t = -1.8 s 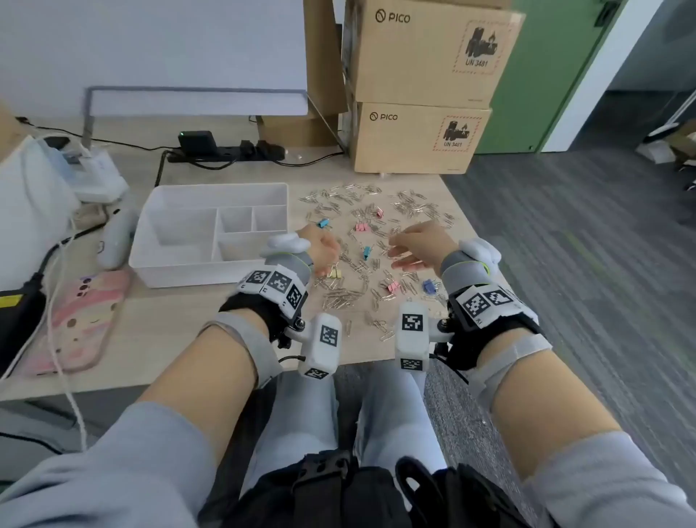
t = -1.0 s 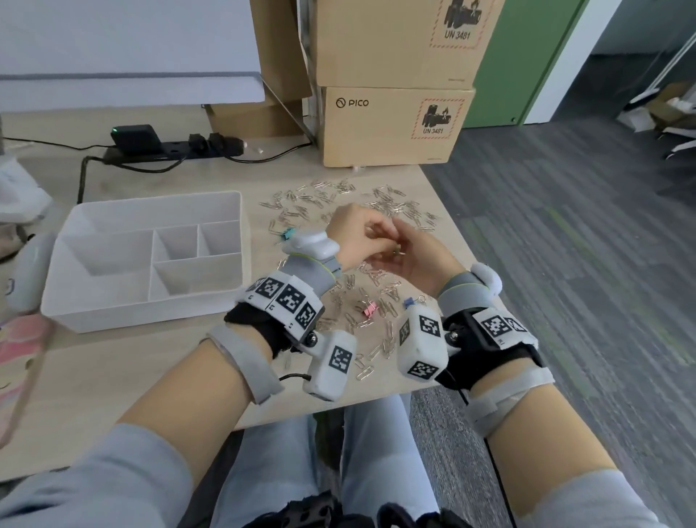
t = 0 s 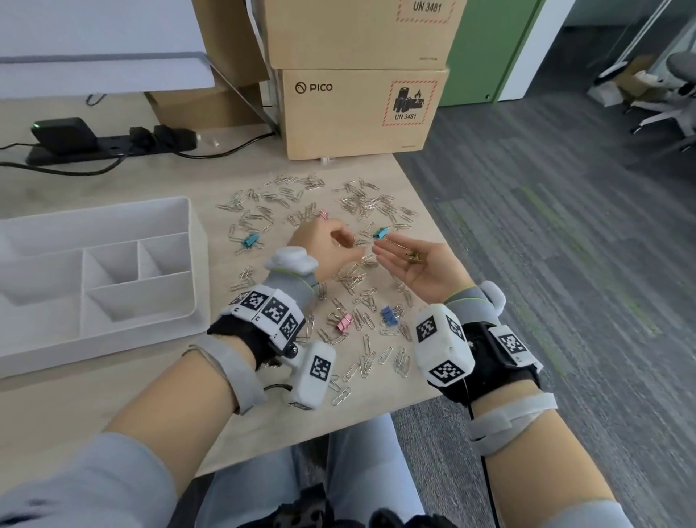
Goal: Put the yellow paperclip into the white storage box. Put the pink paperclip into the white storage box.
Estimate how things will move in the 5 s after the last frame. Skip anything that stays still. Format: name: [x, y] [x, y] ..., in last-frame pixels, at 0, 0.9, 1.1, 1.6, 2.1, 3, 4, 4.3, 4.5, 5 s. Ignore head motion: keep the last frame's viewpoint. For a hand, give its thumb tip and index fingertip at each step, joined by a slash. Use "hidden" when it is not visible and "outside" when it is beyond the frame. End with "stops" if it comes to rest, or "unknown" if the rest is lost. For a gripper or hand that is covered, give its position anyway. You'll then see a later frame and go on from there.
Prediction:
yellow binder clip: [414, 258] [449, 283] [455, 295] [426, 300] [241, 262] hidden hidden hidden hidden hidden
dark blue binder clip: [388, 317] [392, 313] [390, 312] [346, 292] [142, 256] hidden hidden hidden hidden hidden
pink binder clip: [344, 322] [344, 322] [344, 322] [344, 322] [344, 322] [344, 322] [344, 322] [344, 323] [350, 306] [366, 265]
left hand: [365, 250]/[356, 244] [402, 329]/[398, 298] [397, 325]/[398, 310] [358, 296]/[359, 275] [160, 255]/[149, 240] [116, 267]/[114, 247] [345, 318]/[332, 313] [342, 313]/[344, 317] [359, 284]/[355, 285] [306, 225]/[313, 211]
right hand: [396, 242]/[381, 237] [442, 255]/[446, 274] [450, 267]/[454, 285] [408, 276]/[413, 289] [226, 237]/[228, 264] [156, 267]/[162, 256] [361, 289]/[356, 285] [369, 300]/[367, 299] [367, 272]/[354, 297] [355, 245]/[355, 253]

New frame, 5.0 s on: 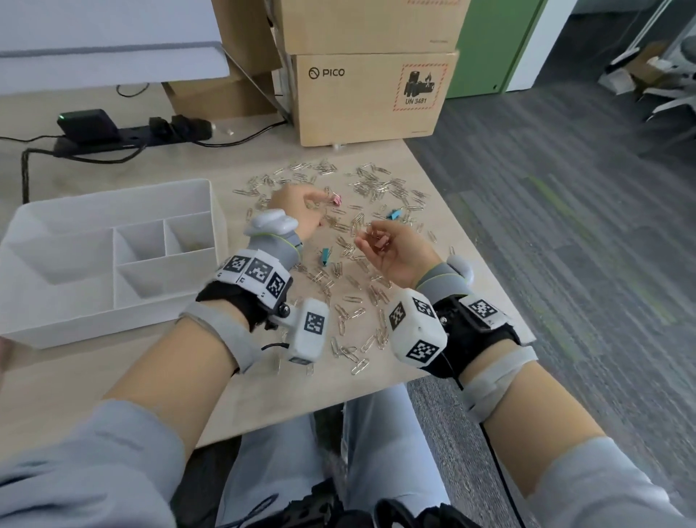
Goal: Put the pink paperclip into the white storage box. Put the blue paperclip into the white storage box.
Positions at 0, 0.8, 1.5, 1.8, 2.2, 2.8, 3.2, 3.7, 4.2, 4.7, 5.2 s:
pink binder clip: [381, 242] [371, 227] [363, 216] [371, 213] [370, 211] [352, 220] [294, 221] [201, 222] hidden hidden hidden
pink binder clip: hidden hidden [358, 210] [372, 215] [371, 212] [354, 221] hidden hidden hidden hidden hidden
left hand: [322, 205]/[328, 192] [346, 192]/[348, 184] [359, 162]/[362, 177] [336, 187]/[335, 177] [338, 198]/[341, 197] [356, 203]/[353, 190] [298, 188]/[299, 183] [124, 232]/[126, 226] [121, 232]/[118, 226] [124, 231]/[116, 226] [146, 229]/[155, 222]
right hand: [370, 224]/[370, 230] [362, 201]/[342, 202] [357, 189]/[352, 199] [365, 197]/[362, 199] [370, 195]/[355, 194] [353, 188]/[337, 191] [307, 195]/[299, 198] [185, 199]/[195, 218] [143, 209]/[144, 200] [148, 204]/[146, 211] [198, 194]/[186, 199]

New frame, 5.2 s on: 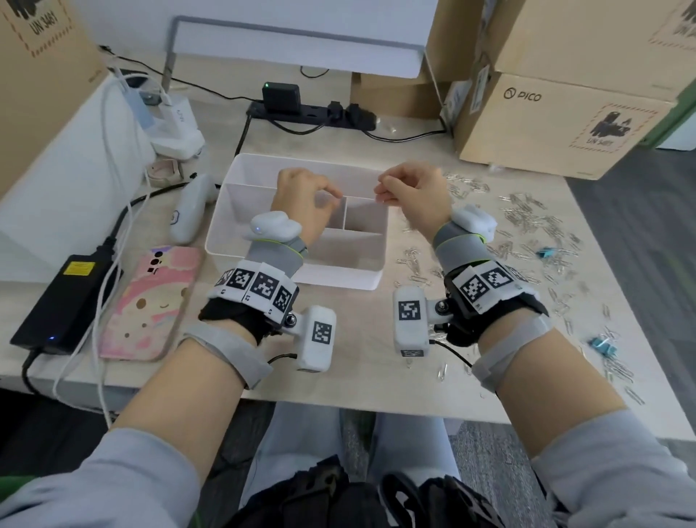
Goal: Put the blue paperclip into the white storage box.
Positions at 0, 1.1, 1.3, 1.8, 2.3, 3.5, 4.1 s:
teal binder clip: hidden hidden [439, 230] [519, 263] [542, 289] [596, 282] [616, 287]
teal binder clip: [470, 274] [470, 274] [470, 274] [470, 274] [471, 268] [593, 283] [612, 289]
left hand: [333, 201]/[340, 197] [432, 239]/[430, 243] [437, 231]/[442, 236] [515, 268]/[518, 256] [486, 285]/[484, 263] [546, 251]/[550, 249] [558, 260]/[556, 257]
right hand: [389, 183]/[380, 185] [497, 276]/[493, 274] [497, 275]/[494, 274] [520, 247]/[501, 254] [536, 265]/[537, 265] [584, 255]/[593, 265] [611, 261]/[614, 268]

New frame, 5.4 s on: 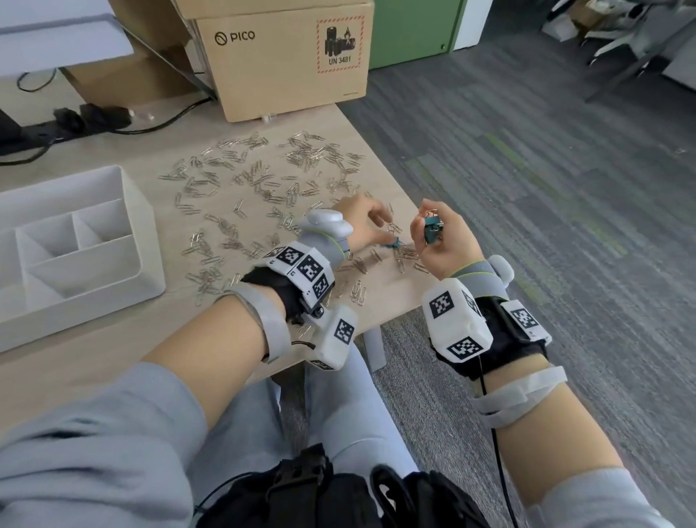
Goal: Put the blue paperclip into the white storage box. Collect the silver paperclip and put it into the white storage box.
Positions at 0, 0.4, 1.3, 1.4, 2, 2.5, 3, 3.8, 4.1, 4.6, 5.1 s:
teal binder clip: [433, 228] [428, 230] [340, 233] [322, 229] [126, 246] [49, 280] outside stops
teal binder clip: [433, 230] [429, 232] [337, 235] [317, 231] [109, 252] hidden hidden hidden hidden hidden hidden
teal binder clip: [433, 223] [427, 225] [339, 234] [320, 230] [119, 249] hidden hidden hidden hidden hidden hidden
teal binder clip: [393, 244] [387, 235] [340, 231] [321, 228] [124, 247] hidden hidden hidden hidden hidden hidden
bunch of silver paperclips: [234, 245] [234, 245] [234, 245] [234, 245] [234, 245] [234, 245] [234, 245] [234, 245] [234, 245] [234, 245] [252, 263]
left hand: [396, 238]/[391, 221] [388, 224]/[385, 226] [349, 219]/[347, 211] [318, 210]/[316, 201] [18, 273]/outside outside outside [101, 272]/[74, 234] [188, 268]/[179, 228] [263, 309]/[222, 248] [275, 267]/[243, 219]
right hand: [421, 202]/[425, 210] [425, 206]/[426, 210] [333, 203]/[319, 195] [310, 201]/[299, 198] [103, 232]/[110, 242] outside outside [145, 247]/[140, 242] [243, 239]/[236, 239] [311, 266]/[322, 236] [306, 248]/[303, 237]

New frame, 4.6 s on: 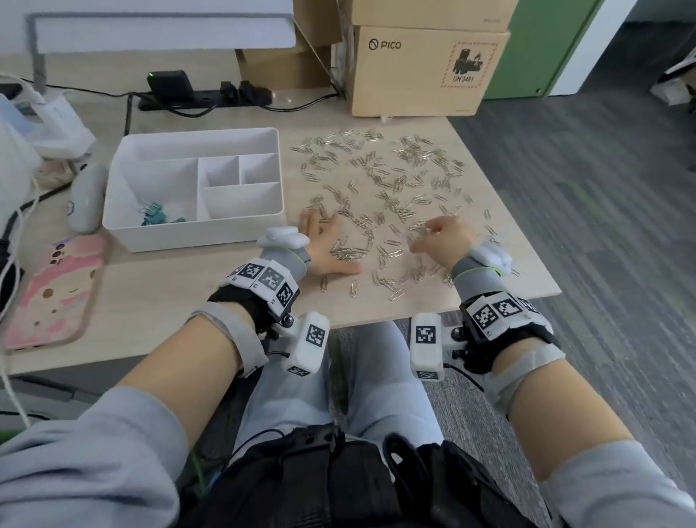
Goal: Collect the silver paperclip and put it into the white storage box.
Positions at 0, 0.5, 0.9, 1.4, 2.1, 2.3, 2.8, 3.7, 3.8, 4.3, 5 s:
bunch of silver paperclips: [357, 242] [360, 235] [389, 232] [389, 229] [389, 220] [394, 209] [420, 195] [436, 207] [436, 209] [444, 223] [416, 219]
left hand: [361, 271]/[335, 214] [377, 239]/[355, 195] [407, 248]/[388, 198] [402, 246]/[401, 225] [387, 212]/[396, 204] [402, 196]/[411, 187] [372, 134]/[370, 126] [409, 216]/[407, 187] [405, 233]/[407, 194] [398, 227]/[397, 217] [423, 196]/[422, 187]
right hand: [409, 246]/[421, 224] [409, 229]/[408, 219] [420, 229]/[413, 223] [418, 228]/[413, 223] [416, 203]/[412, 204] [410, 185]/[399, 189] [418, 165]/[413, 163] [431, 178]/[426, 176] [431, 180]/[427, 179] [438, 199]/[434, 195] [425, 198]/[412, 197]

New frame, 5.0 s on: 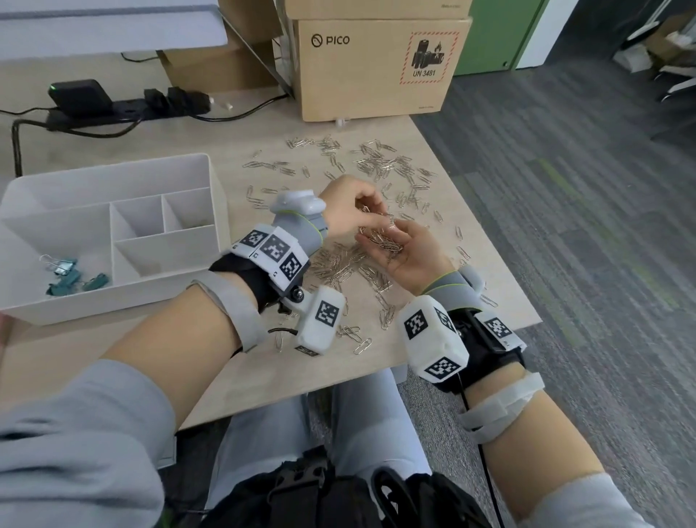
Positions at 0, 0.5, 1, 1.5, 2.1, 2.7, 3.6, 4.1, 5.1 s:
bunch of silver paperclips: [384, 237] [419, 232] [413, 243] [379, 261] [379, 261] [367, 255] [388, 250] [400, 260] [392, 262]
left hand: [386, 225]/[384, 215] [398, 212]/[398, 197] [361, 255]/[365, 247] [313, 315]/[334, 257] [325, 280]/[328, 264] [344, 244]/[342, 230] [366, 227]/[378, 219] [356, 321]/[356, 261] [342, 267]/[344, 255]
right hand: [390, 225]/[375, 225] [413, 215]/[407, 213] [403, 224]/[397, 219] [363, 246]/[354, 236] [364, 246]/[357, 240] [373, 235]/[354, 238] [383, 228]/[374, 224] [396, 237]/[388, 238] [386, 246]/[375, 237]

